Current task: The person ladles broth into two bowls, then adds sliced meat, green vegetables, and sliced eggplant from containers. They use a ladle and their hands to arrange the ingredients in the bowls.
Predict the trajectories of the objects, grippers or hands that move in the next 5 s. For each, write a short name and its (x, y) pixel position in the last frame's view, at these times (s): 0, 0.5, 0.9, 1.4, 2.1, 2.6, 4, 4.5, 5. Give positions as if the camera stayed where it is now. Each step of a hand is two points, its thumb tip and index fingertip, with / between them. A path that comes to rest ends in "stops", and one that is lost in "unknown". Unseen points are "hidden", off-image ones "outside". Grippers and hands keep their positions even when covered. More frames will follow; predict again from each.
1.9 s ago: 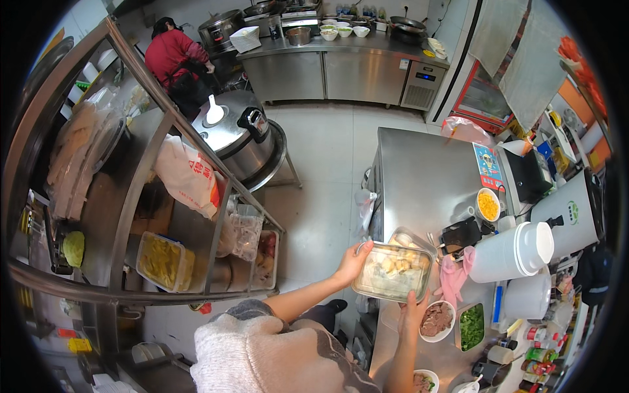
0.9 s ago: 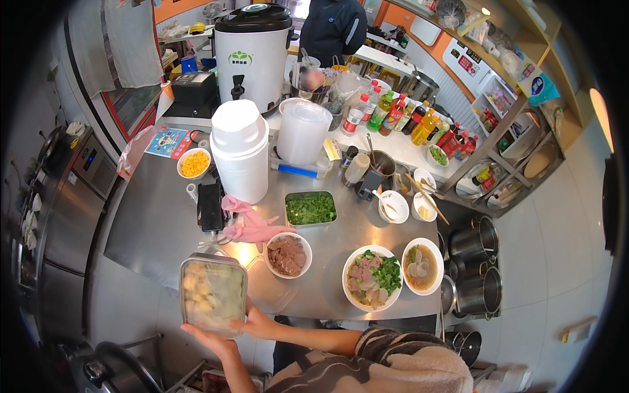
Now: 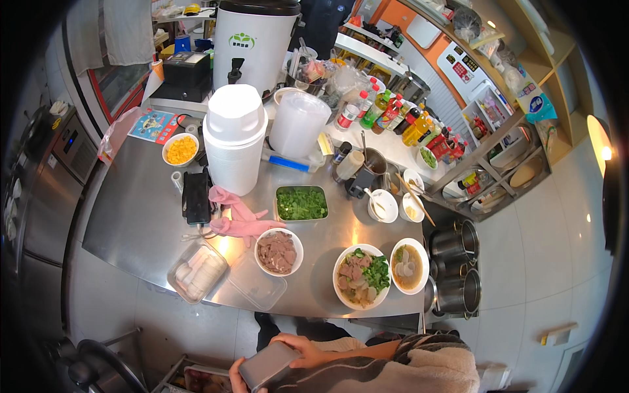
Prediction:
lidded metal container of pale food: (268, 366) (264, 360) (264, 359) (264, 360) (192, 274) (192, 269) (172, 245) stops
left hand: (268, 387)/(240, 359) (257, 376)/(235, 357) (261, 372)/(241, 359) (272, 381)/(254, 368) (170, 283)/(168, 280) (181, 291)/(190, 290) (240, 278)/(236, 269) (267, 270)/(254, 250) (274, 273)/(262, 247)
right hand: (290, 364)/(271, 340) (280, 359)/(267, 338) (267, 346)/(261, 335) (260, 340)/(258, 333) (218, 263)/(224, 259) (380, 243)/(354, 250) (286, 257)/(287, 253) (277, 250)/(278, 244) (294, 254)/(295, 250)

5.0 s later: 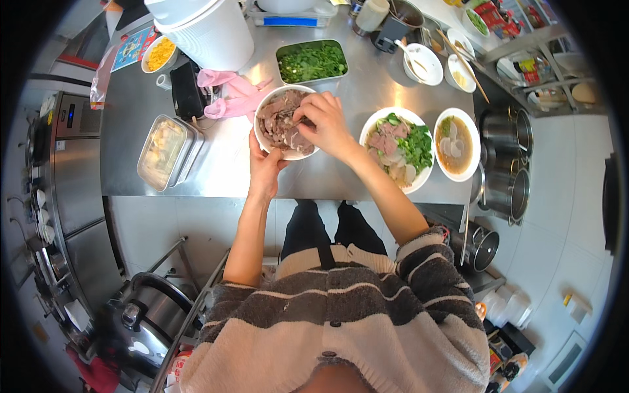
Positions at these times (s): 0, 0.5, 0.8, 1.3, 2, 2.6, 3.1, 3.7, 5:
white bowl of sliced meat: (289, 122) (420, 157) (445, 163) (440, 161) (443, 160) (449, 161) (447, 161) (449, 158) (454, 162)
meat slice: hidden hidden (472, 152) (454, 126) (460, 133) (485, 143) stops
left hand: (281, 152)/(264, 123) (388, 177)/(378, 141) (413, 181)/(404, 147) (409, 185)/(390, 151) (409, 184)/(393, 149) (420, 185)/(404, 149) (419, 182)/(402, 148) (421, 181)/(405, 145) (426, 183)/(411, 148)
right hand: (302, 125)/(301, 120) (425, 157)/(430, 151) (471, 157)/(474, 152) (454, 127)/(455, 127) (468, 141)/(468, 134) (450, 167)/(450, 160) (451, 167)/(452, 160) (452, 168)/(456, 165) (451, 152)/(452, 143)

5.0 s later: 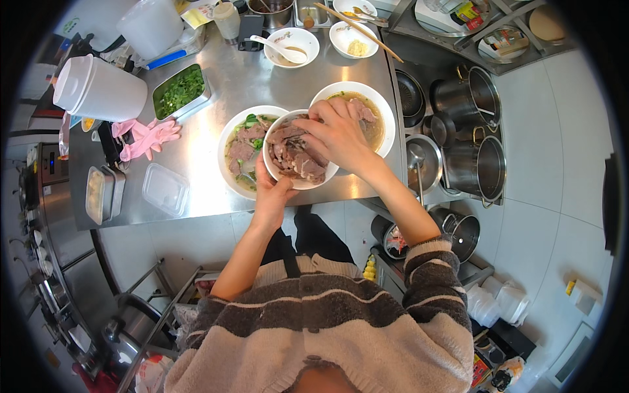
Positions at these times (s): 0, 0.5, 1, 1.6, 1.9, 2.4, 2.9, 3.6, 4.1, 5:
white bowl of sliced meat: (301, 149) (301, 150) (299, 147) (302, 147) (294, 150) (296, 149) (301, 148) (287, 148) (282, 146) (276, 144)
meat slice: hidden hidden hidden hidden hidden hidden (306, 166) (351, 111) (338, 112) (336, 110)
left hand: (288, 182)/(268, 147) (288, 182)/(270, 146) (284, 179)/(267, 142) (286, 175)/(269, 142) (281, 180)/(263, 146) (284, 180)/(266, 146) (289, 179)/(270, 144) (275, 179)/(256, 145) (270, 179)/(251, 145) (265, 175)/(246, 143)
right hand: (307, 137)/(300, 126) (320, 136)/(310, 123) (327, 129)/(326, 124) (370, 110)/(372, 109) (368, 120)/(369, 119) (333, 144)/(331, 132) (310, 170)/(307, 156) (356, 102)/(361, 98) (338, 111)/(339, 103) (341, 112)/(337, 106)

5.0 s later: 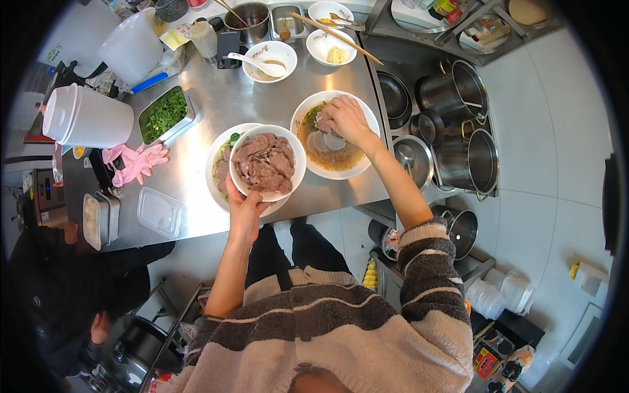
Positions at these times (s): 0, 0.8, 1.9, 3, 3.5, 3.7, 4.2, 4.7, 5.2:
white bowl of sliced meat: (267, 162) (260, 163) (256, 164) (232, 162) stops
clear plastic lid: (159, 212) (159, 212) (159, 212) (159, 212) (207, 216) (194, 230) (144, 118) (192, 218) (192, 223)
metal tray of chopped greens: (165, 115) (165, 115) (165, 115) (165, 115) (165, 115) (165, 115) (165, 115) (232, 77) (361, 180)
meat slice: (325, 121) (326, 120) (325, 118) (403, 122) stops
left hand: (260, 195)/(237, 163) (254, 197)/(231, 167) (252, 197)/(230, 166) (232, 206)/(208, 202) (210, 234)/(202, 238) (195, 252)/(192, 248) (143, 145)/(140, 142) (201, 242)/(188, 238) (330, 223)/(298, 186)
right hand: (331, 123)/(326, 117) (338, 132)/(344, 131) (334, 127)/(327, 121) (309, 220)/(299, 216) (244, 225)/(233, 200) (230, 224)/(224, 207) (263, 75)/(268, 75) (271, 78)/(269, 82) (414, 164)/(410, 165)

